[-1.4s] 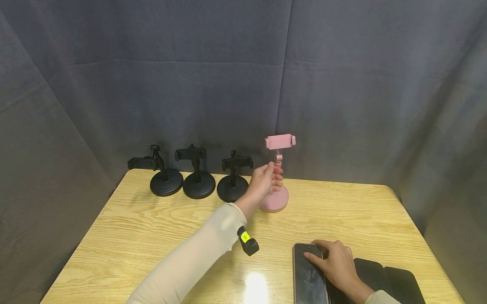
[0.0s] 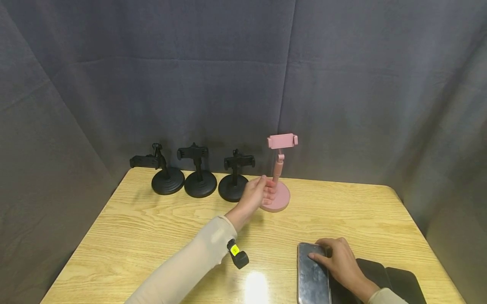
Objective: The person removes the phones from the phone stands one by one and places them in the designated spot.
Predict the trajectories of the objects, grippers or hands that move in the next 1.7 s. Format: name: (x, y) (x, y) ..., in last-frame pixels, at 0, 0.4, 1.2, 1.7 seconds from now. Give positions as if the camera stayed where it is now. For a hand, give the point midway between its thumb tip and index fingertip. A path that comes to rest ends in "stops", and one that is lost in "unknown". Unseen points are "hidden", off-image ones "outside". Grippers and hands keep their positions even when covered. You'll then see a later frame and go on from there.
left hand: (270, 179) (268, 182) (269, 186) (268, 190)

